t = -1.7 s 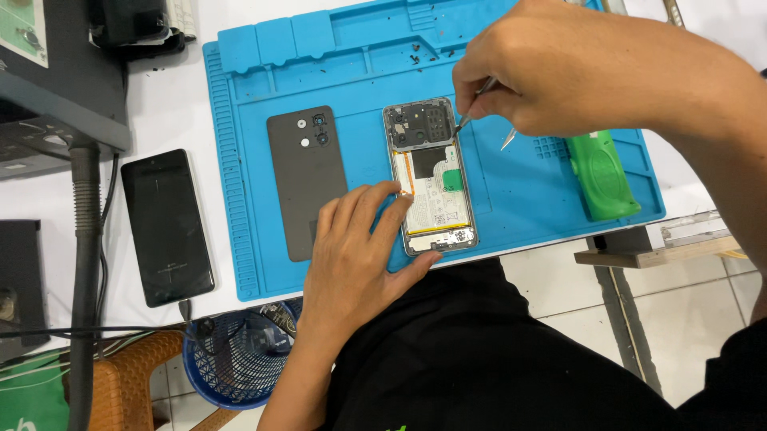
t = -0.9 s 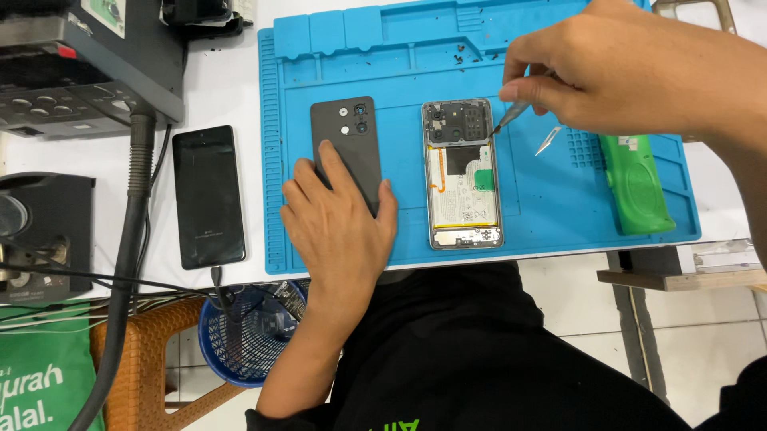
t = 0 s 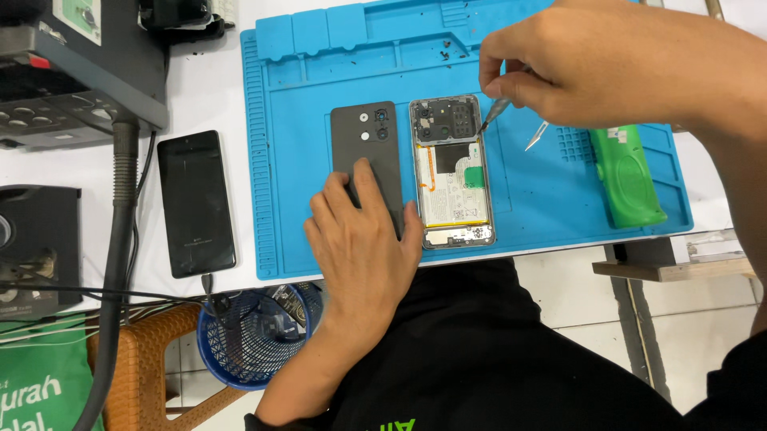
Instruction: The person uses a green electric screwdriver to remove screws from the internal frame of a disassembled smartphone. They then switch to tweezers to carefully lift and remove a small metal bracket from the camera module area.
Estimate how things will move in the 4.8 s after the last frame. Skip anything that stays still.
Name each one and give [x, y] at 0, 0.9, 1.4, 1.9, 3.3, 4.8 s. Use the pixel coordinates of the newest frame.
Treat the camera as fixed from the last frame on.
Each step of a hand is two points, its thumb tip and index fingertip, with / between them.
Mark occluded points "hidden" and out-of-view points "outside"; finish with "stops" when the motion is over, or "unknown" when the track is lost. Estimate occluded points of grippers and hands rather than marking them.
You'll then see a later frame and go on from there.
silver precision screwdriver: [503, 98] [514, 93] [518, 92] [526, 85] [519, 89] [530, 88]
left hand: [407, 204]/[361, 166] [357, 163]/[331, 142] [364, 170]/[350, 153] [364, 170]/[351, 158] [338, 168]/[322, 155] [339, 168]/[322, 156]
right hand: [512, 80]/[502, 89] [527, 84]/[506, 90] [518, 87]/[517, 93] [520, 102]/[513, 91] [530, 92]/[520, 98] [519, 104]/[518, 93]

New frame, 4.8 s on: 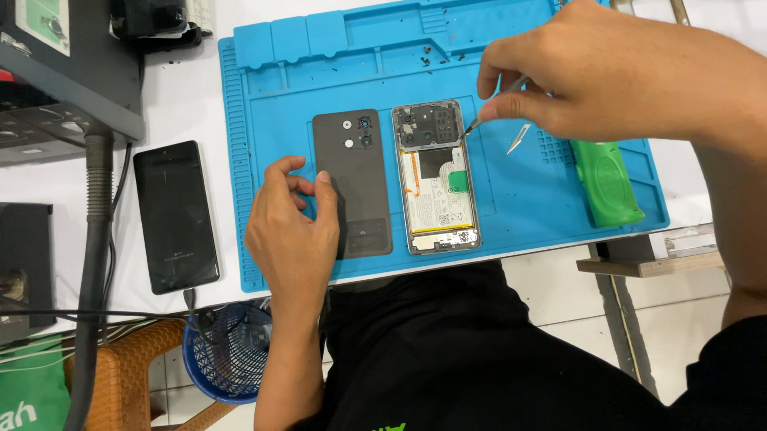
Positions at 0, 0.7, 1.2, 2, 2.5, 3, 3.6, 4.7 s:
silver precision screwdriver: [506, 95] [423, 130] [459, 105] [458, 110] [444, 114] [447, 111] [456, 105] [451, 110]
left hand: [320, 177]/[303, 165] [368, 193]/[356, 174] [344, 183]/[349, 173] [314, 181]/[327, 168] stops
right hand: [496, 110]/[495, 99] [416, 130]/[408, 134] [463, 95]/[468, 96] [449, 101]/[470, 102] [459, 100]/[469, 124] [451, 108]/[454, 119] [464, 106]/[442, 111] [450, 112]/[453, 115]

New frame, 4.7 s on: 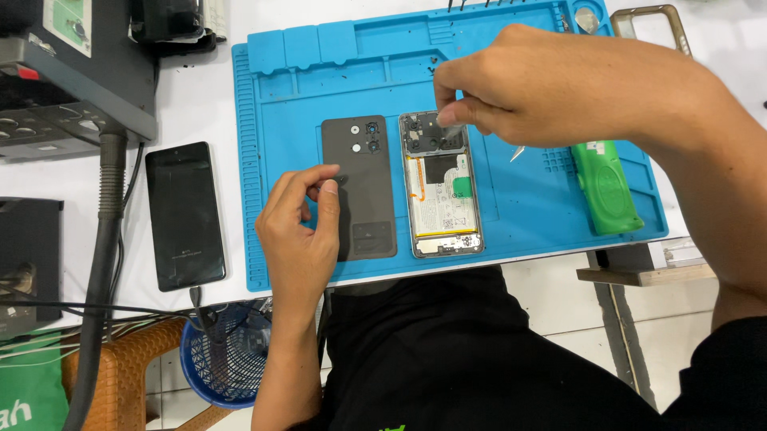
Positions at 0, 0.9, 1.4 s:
silver precision screwdriver: [458, 117] [464, 122] [446, 127]
left hand: [328, 183]/[340, 171] [329, 184]/[341, 173] [356, 192]/[353, 175]
right hand: [457, 119]/[459, 122] [465, 132]/[465, 120] [452, 127]/[445, 126]

